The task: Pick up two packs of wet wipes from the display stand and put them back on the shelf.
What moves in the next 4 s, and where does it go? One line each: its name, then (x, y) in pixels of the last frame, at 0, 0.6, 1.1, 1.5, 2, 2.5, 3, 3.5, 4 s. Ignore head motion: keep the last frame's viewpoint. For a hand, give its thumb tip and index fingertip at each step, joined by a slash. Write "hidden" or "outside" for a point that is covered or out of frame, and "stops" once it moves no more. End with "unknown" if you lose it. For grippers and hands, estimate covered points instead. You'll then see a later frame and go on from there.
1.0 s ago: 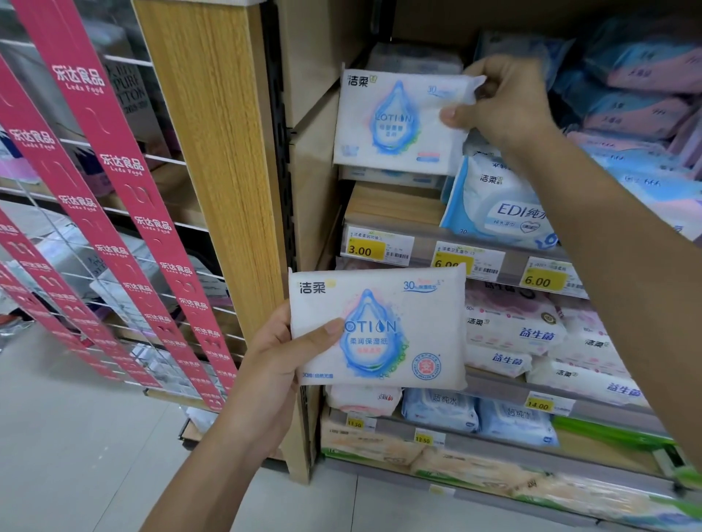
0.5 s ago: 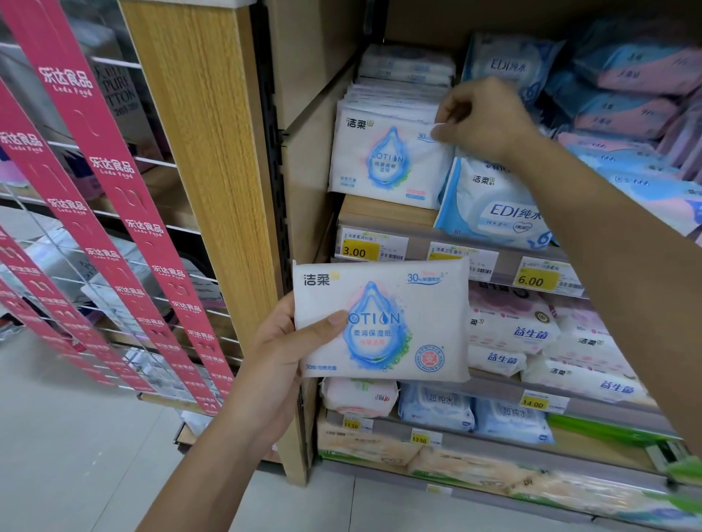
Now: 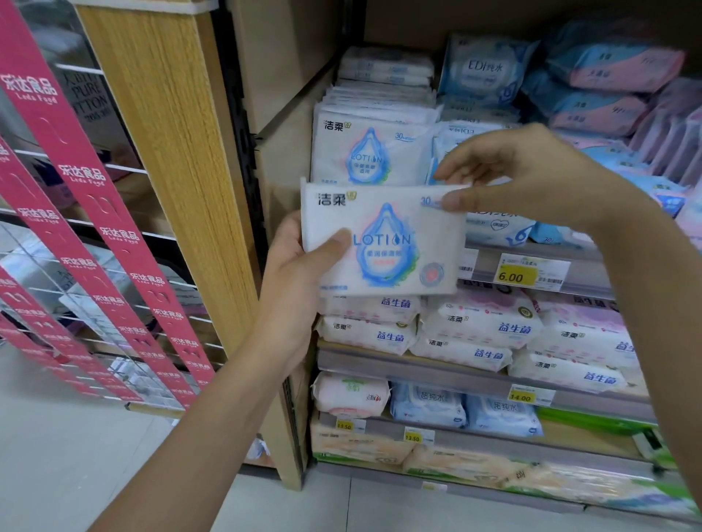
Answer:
white Lotion wipes pack with round red seal: (383, 239) (382, 174) (375, 168) (371, 164) hidden hidden hidden hidden hidden
left hand: (345, 234)/(340, 213) (336, 172)/(322, 154) (336, 178)/(340, 160) (345, 185)/(359, 165) (307, 482)/(320, 470) outside unknown
right hand: (439, 206)/(435, 187) (418, 151)/(423, 134) (413, 140)/(417, 128) (425, 114)/(424, 108) (358, 441)/(357, 444) outside unknown

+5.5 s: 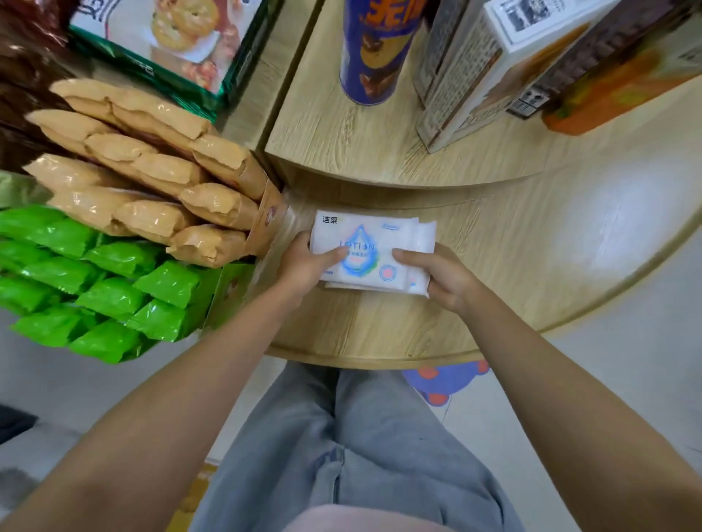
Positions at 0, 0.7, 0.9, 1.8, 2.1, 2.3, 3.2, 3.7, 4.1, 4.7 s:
white Lotion wipes pack with rectangular pink label: (384, 261) outside outside outside outside outside hidden hidden outside hidden
white Lotion wipes pack with round red seal: (364, 250) (539, 432) outside outside outside outside outside outside outside hidden
left hand: (345, 252)/(328, 244) (521, 429)/(543, 415) outside outside outside outside outside outside outside unknown
right hand: (393, 260)/(389, 246) outside outside outside outside outside unknown

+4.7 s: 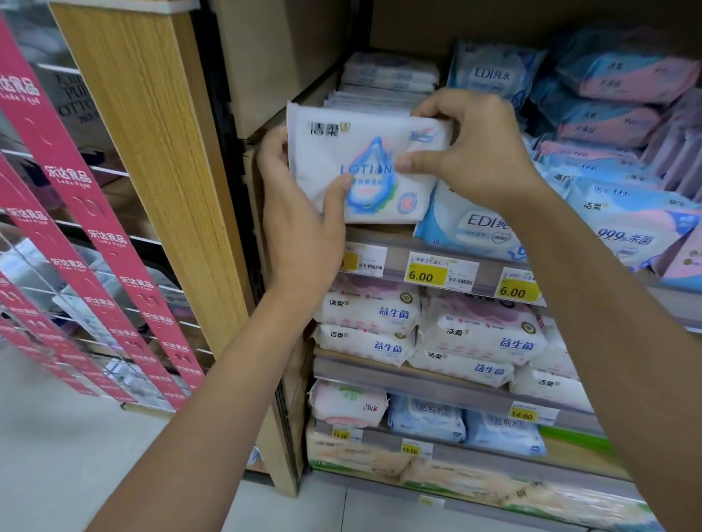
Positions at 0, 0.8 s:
white Lotion wipes pack with round red seal: (369, 166) (364, 185)
left hand: (342, 175)/(289, 132) (322, 231)/(333, 208)
right hand: (395, 162)/(409, 130) (400, 250)/(390, 246)

